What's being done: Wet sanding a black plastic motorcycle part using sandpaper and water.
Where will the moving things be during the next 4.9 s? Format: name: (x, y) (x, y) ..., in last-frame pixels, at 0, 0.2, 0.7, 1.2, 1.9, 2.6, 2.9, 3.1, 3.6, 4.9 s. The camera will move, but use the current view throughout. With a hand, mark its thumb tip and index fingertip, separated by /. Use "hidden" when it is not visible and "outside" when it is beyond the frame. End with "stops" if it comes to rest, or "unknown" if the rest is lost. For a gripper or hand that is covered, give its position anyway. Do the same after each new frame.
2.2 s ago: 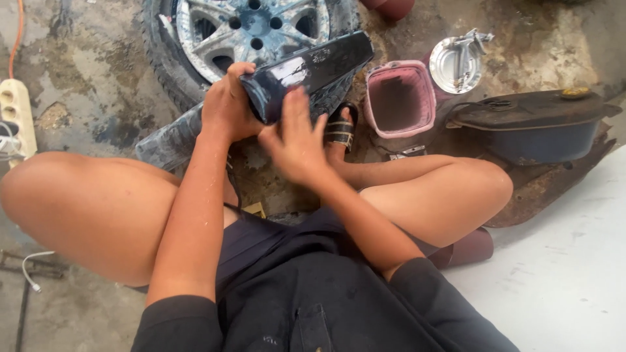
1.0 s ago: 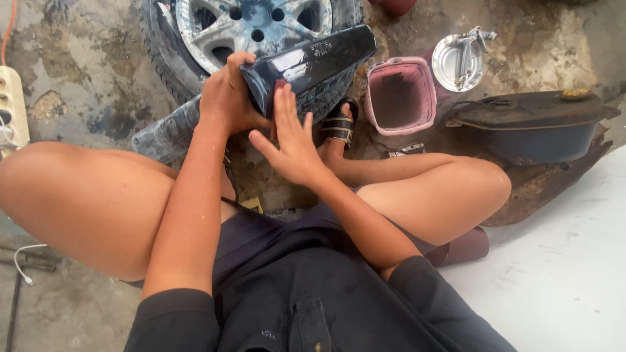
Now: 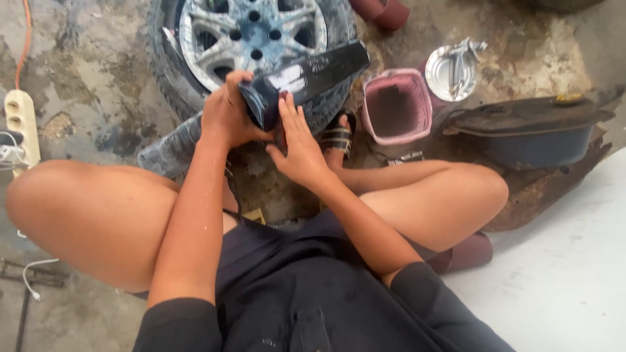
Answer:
rolled maroon sandpaper piece: (281, 115) (299, 104) (301, 115) (287, 126) (276, 121) (280, 98) (285, 110) (286, 114) (277, 105) (272, 112)
right hand: (268, 146)/(281, 98) (302, 129)/(295, 96) (304, 144)/(284, 98) (292, 159)/(273, 110) (270, 140)/(275, 106) (283, 110)/(282, 85) (296, 111)/(284, 113) (294, 117)/(286, 127) (277, 120)/(281, 91) (269, 132)/(278, 99)

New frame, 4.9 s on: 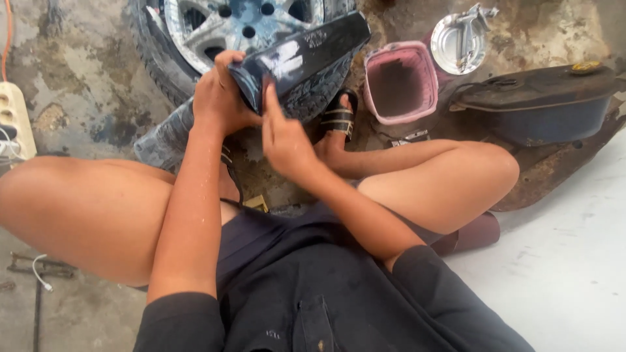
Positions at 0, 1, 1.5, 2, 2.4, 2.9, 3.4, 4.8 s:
rolled maroon sandpaper piece: (266, 96) (270, 91) (269, 90) (266, 90) (270, 89) (273, 88) (263, 94) (326, 70)
right hand: (264, 117)/(273, 81) (266, 114)/(278, 78) (266, 114)/(278, 77) (263, 117)/(272, 82) (270, 111)/(276, 75) (273, 109)/(281, 73) (268, 114)/(265, 83) (324, 81)/(338, 48)

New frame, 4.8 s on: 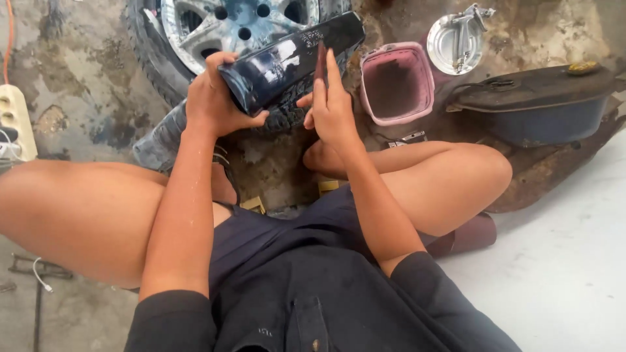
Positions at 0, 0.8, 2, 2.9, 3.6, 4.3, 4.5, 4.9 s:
glossy black plastic motorcycle part: (291, 60) (273, 43) (288, 58) (295, 68) stops
rolled maroon sandpaper piece: (320, 70) (309, 81) (278, 121) (284, 102) (265, 113) (266, 108) (270, 107) (260, 116)
left hand: (264, 109)/(232, 62) (225, 122)/(164, 66) (250, 122)/(215, 71) (263, 117)/(236, 72) (269, 114)/(240, 73) (270, 116)/(241, 70) (265, 115)/(241, 71) (263, 112)/(236, 67)
right hand: (318, 81)/(332, 49) (314, 103)/(316, 68) (271, 137)/(271, 81) (287, 114)/(287, 81) (269, 129)/(270, 99) (273, 118)/(264, 92) (277, 118)/(270, 94) (266, 123)/(256, 101)

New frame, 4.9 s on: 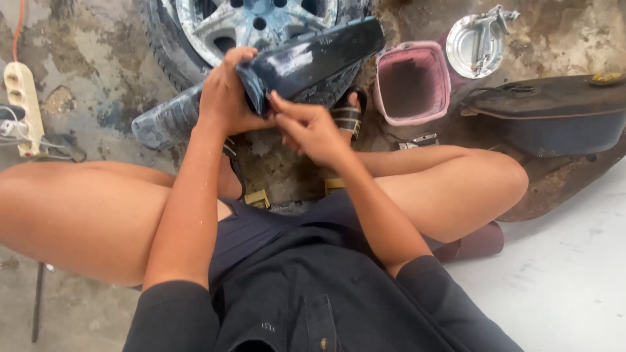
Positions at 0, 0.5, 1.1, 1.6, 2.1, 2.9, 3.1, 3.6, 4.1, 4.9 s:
rolled maroon sandpaper piece: (273, 110) (271, 120) (281, 112) (274, 100) (280, 96) (285, 91) (287, 111) (291, 95) (276, 114) (259, 133)
left hand: (275, 106)/(251, 58) (271, 100)/(247, 53) (272, 106)/(246, 51) (275, 97)/(248, 50) (276, 102)/(247, 51) (274, 105)/(246, 52) (273, 105)/(246, 52) (274, 105)/(246, 53) (274, 102)/(247, 52) (272, 94)/(247, 57)
right hand: (279, 118)/(269, 94) (270, 119)/(263, 93) (279, 108)/(273, 86) (282, 111)/(277, 84) (292, 94)/(280, 84) (291, 89)/(288, 75) (287, 96)/(291, 84) (294, 91)/(293, 85) (257, 138)/(272, 82) (219, 152)/(273, 87)

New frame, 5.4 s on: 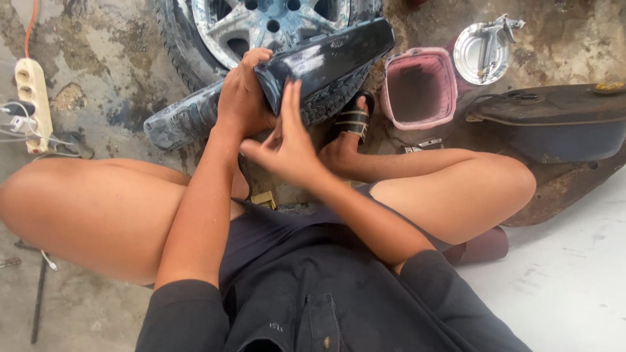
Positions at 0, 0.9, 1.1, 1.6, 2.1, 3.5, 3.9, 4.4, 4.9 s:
left hand: (286, 99)/(267, 59) (287, 100)/(265, 55) (288, 99)/(265, 54) (285, 106)/(265, 55) (285, 101)/(265, 55) (289, 96)/(268, 59) (284, 111)/(261, 55) (288, 101)/(265, 56) (278, 84)/(262, 54)
right hand: (244, 144)/(291, 81) (253, 146)/(286, 93) (250, 151)/(287, 94) (241, 153)/(288, 83) (249, 133)/(288, 90) (249, 147)/(286, 95) (250, 138)/(286, 89) (251, 137)/(289, 90) (260, 124)/(288, 91)

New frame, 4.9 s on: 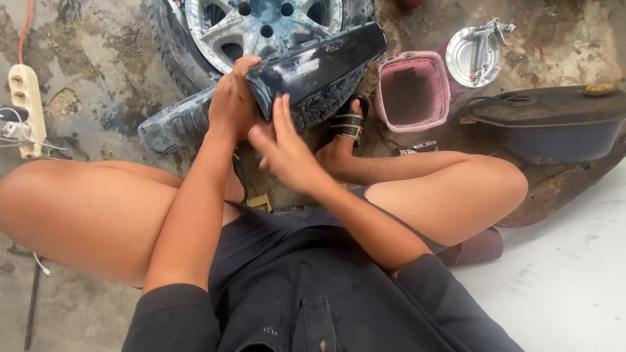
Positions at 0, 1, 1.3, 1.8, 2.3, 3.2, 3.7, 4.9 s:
rolled maroon sandpaper piece: (270, 135) (265, 143) (270, 135) (279, 122) hidden hidden (320, 96) hidden
left hand: (271, 90)/(255, 61) (282, 105)/(255, 62) (257, 85)/(256, 58) (273, 99)/(256, 62) (256, 81)/(252, 62) (277, 107)/(253, 63) (281, 112)/(254, 62) (280, 106)/(260, 62)
right hand: (252, 130)/(280, 97) (243, 145)/(278, 104) (254, 121)/(286, 89) (258, 120)/(289, 81) (242, 137)/(279, 96) (265, 111)/(287, 82) (328, 108)/(330, 70) (296, 153)/(277, 102)

